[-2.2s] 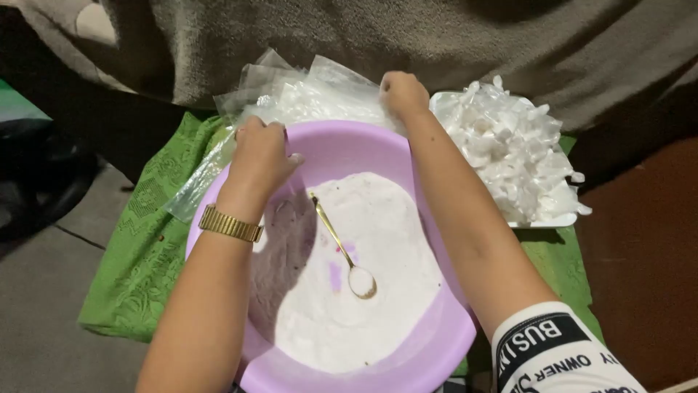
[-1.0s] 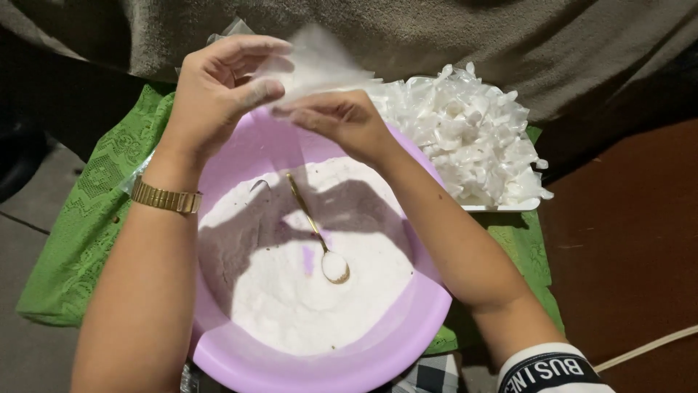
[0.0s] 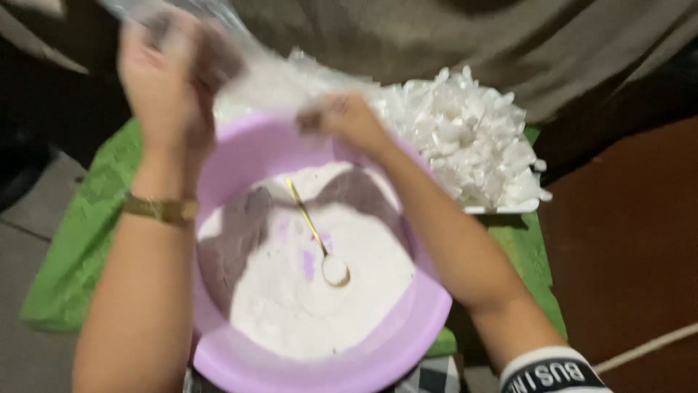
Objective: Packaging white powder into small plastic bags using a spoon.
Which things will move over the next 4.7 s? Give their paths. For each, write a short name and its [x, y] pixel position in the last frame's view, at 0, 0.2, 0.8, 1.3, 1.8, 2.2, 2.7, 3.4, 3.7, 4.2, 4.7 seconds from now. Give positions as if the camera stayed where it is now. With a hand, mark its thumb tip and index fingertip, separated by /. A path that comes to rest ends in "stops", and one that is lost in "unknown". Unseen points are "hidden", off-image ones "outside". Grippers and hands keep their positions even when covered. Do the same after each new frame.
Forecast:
gold spoon: [317, 237] [317, 237] [317, 237] [317, 239] [319, 237] [295, 217] [334, 158] [385, 99] [389, 96] [386, 94] [373, 93]
clear plastic bag: [234, 55] [246, 49] [291, 152] [257, 157] [265, 142] [241, 123] [243, 133] [269, 148] [273, 143] [273, 143] [280, 149]
left hand: [199, 16]/[180, 22] [200, 31]/[169, 37] [324, 127]/[293, 136] [284, 109]/[281, 95] [281, 90]/[277, 101] [247, 56]/[241, 111] [269, 79]/[234, 122] [300, 127]/[301, 145] [296, 119]/[272, 148] [299, 113]/[281, 151] [303, 121]/[299, 151]
right hand: [315, 126]/[300, 118] [349, 75]/[351, 71] [325, 91]/[343, 117] [303, 189]/[304, 191] [282, 186]/[290, 187] [307, 156]/[290, 171] [356, 85]/[351, 94] [439, 55]/[435, 57] [448, 52]/[440, 56] [445, 51]/[442, 56] [438, 38]/[425, 50]

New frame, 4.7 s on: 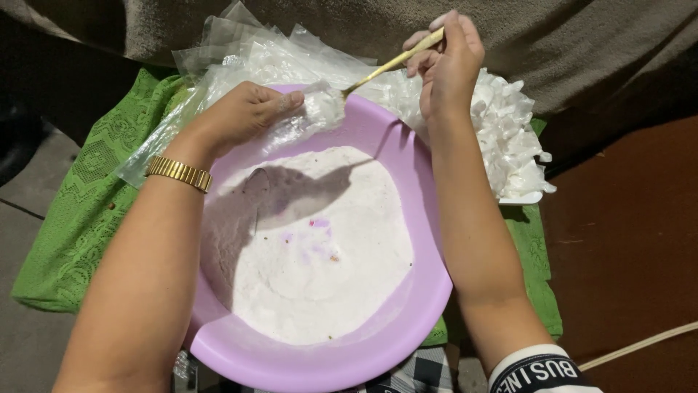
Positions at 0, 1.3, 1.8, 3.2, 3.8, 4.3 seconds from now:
gold spoon: [380, 71] [317, 225] stops
clear plastic bag: [278, 129] [318, 76] [311, 72] [292, 84] [304, 72] [300, 71]
left hand: [304, 99]/[299, 132] [326, 126]/[339, 82] [301, 99]/[290, 115] [302, 57]/[309, 71] [314, 77]/[313, 88] [313, 88]/[315, 86]
right hand: [451, 14]/[436, 28] [309, 71]/[302, 93] [368, 68]/outside [294, 72]/[307, 80] [314, 76]/[320, 75] [317, 87]/[321, 91]

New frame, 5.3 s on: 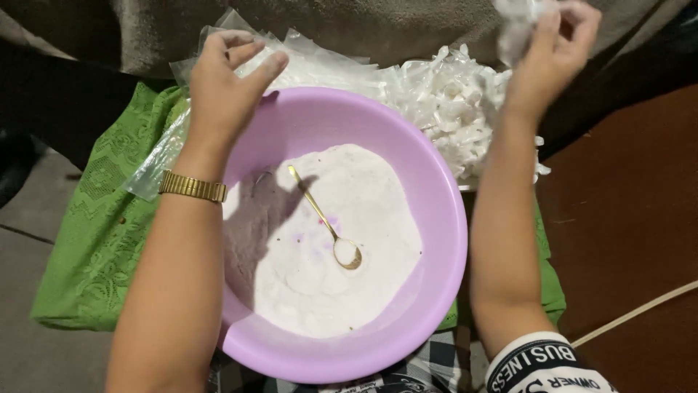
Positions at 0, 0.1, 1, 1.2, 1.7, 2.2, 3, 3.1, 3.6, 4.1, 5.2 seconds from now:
clear plastic bag: [519, 24] [500, 54] hidden hidden hidden hidden hidden hidden hidden hidden hidden
clear plastic bag: hidden hidden hidden [309, 36] [284, 95] [270, 111] [254, 123] [247, 126] [262, 132] [256, 119] [291, 123]
creased clear plastic bag: hidden hidden hidden [290, 23] [324, 20] [343, 33] [361, 43] stops
left hand: [286, 58]/[255, 41] [278, 62]/[249, 50] [266, 129]/[260, 102] [268, 83]/[259, 73] [263, 53]/[260, 39] [289, 122]/[285, 86] [244, 17]/[285, 55] [260, 51]/[269, 55] [273, 68]/[272, 64] [243, 48]/[244, 43] [287, 63]/[294, 84]
right hand: [550, 10]/[555, 12] [525, 46]/[522, 44] [349, 60]/[337, 66] [334, 39]/[331, 32] [308, 87]/[296, 78] [359, 55]/[364, 35] [299, 127]/[267, 133] [271, 170]/[250, 187] [282, 196]/[278, 204] [287, 211]/[290, 232] [313, 54]/[310, 74]

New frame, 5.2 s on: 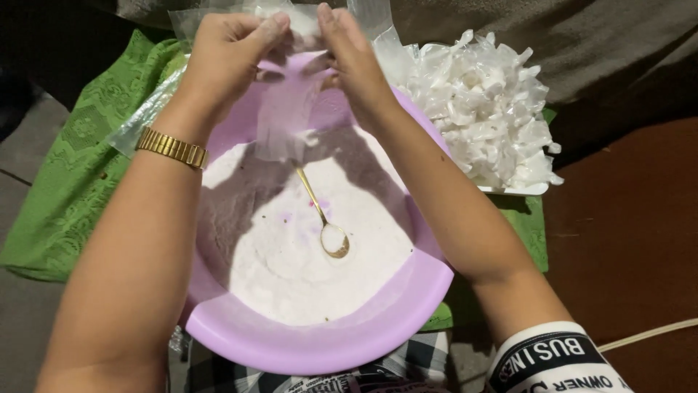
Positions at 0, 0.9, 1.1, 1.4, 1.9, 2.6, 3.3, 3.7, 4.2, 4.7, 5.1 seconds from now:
gold spoon: [317, 207] [317, 207] [317, 207] [317, 207] [317, 207] [319, 210] [295, 185] [323, 146] [403, 20] [398, 21] [398, 16]
clear plastic bag: [289, 87] outside [310, 76] [304, 83] [298, 82] [266, 91] [271, 98] [265, 106] [275, 141] [274, 151] [280, 159]
left hand: [291, 17]/[298, 43] outside [343, 110]/[325, 78] [320, 81]/[305, 81] [306, 62]/[295, 53] [287, 39]/[269, 13] [287, 36]/[272, 8] [288, 53]/[278, 13] [297, 106]/[302, 87] [307, 107]/[305, 102] [311, 105]/[305, 100]
right hand: [322, 10]/[317, 35] [364, 31]/[364, 21] [323, 76]/[311, 45] [329, 59]/[327, 45] [352, 2]/[324, 31] [300, 161]/[296, 159] [293, 121]/[284, 144] [326, 75]/[320, 85] outside outside outside

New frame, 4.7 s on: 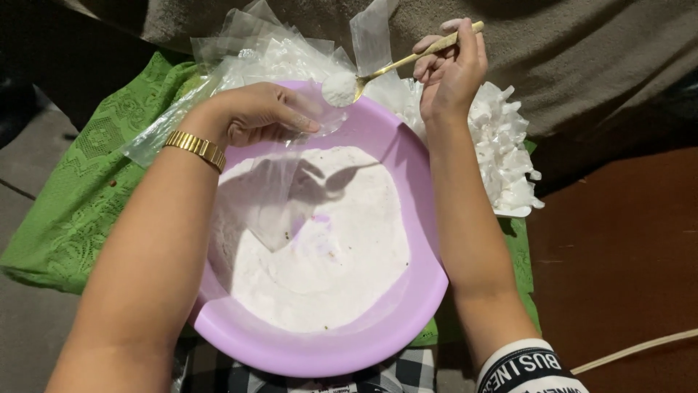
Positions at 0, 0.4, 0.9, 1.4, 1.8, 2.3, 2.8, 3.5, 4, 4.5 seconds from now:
gold spoon: [401, 62] [403, 59] [448, 43] [329, 218] stops
clear plastic bag: [284, 169] [287, 177] [288, 193] [300, 124] [311, 113] [319, 113] [362, 77] [316, 92] [320, 99] [305, 91]
left hand: [316, 131]/[314, 126] [319, 130]/[314, 125] [315, 104]/[317, 103] [313, 95]/[309, 76] [323, 102]/[325, 67] [320, 59]/[323, 26] [331, 116]/[333, 126] [310, 110]/[291, 114] [331, 96]/[328, 95] [321, 69]/[315, 83]
right hand: [468, 21]/[447, 30] [478, 14]/[453, 26] [545, 26]/[509, 22] [335, 75]/[336, 65] [352, 52]/[350, 54] [345, 54]/[346, 52] [432, 42]/[430, 33] [341, 91]/[347, 101] [329, 85]/[327, 79] [306, 77]/[321, 91]

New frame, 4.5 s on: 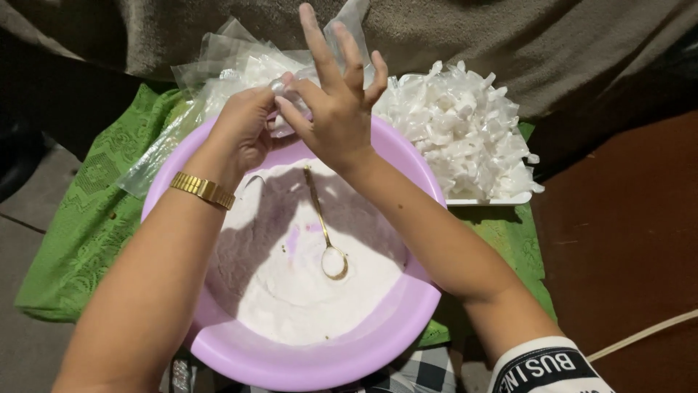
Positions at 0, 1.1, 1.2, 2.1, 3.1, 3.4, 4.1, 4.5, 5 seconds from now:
clear plastic bag: [281, 104] [299, 94] [294, 95] [462, 71] hidden hidden hidden hidden hidden
clear plastic bag: hidden hidden hidden hidden [278, 73] [287, 45] [261, 163] [280, 145] [287, 147]
left hand: [294, 79]/[290, 94] [302, 92]/[306, 99] [292, 89]/[295, 93] [290, 89]/[284, 86] [266, 53]/[245, 101] [253, 47]/[278, 102] [263, 68]/[248, 72] [293, 76]/[266, 118] [305, 126]/[273, 130]
right hand: [280, 90]/[296, 101] [304, 92]/[310, 96] [300, 86]/[303, 92] [451, 62]/[467, 64] [293, 64]/[288, 63] [296, 22]/[292, 20] [274, 205]/[271, 202] [335, 62]/[316, 73] [315, 82]/[312, 100]

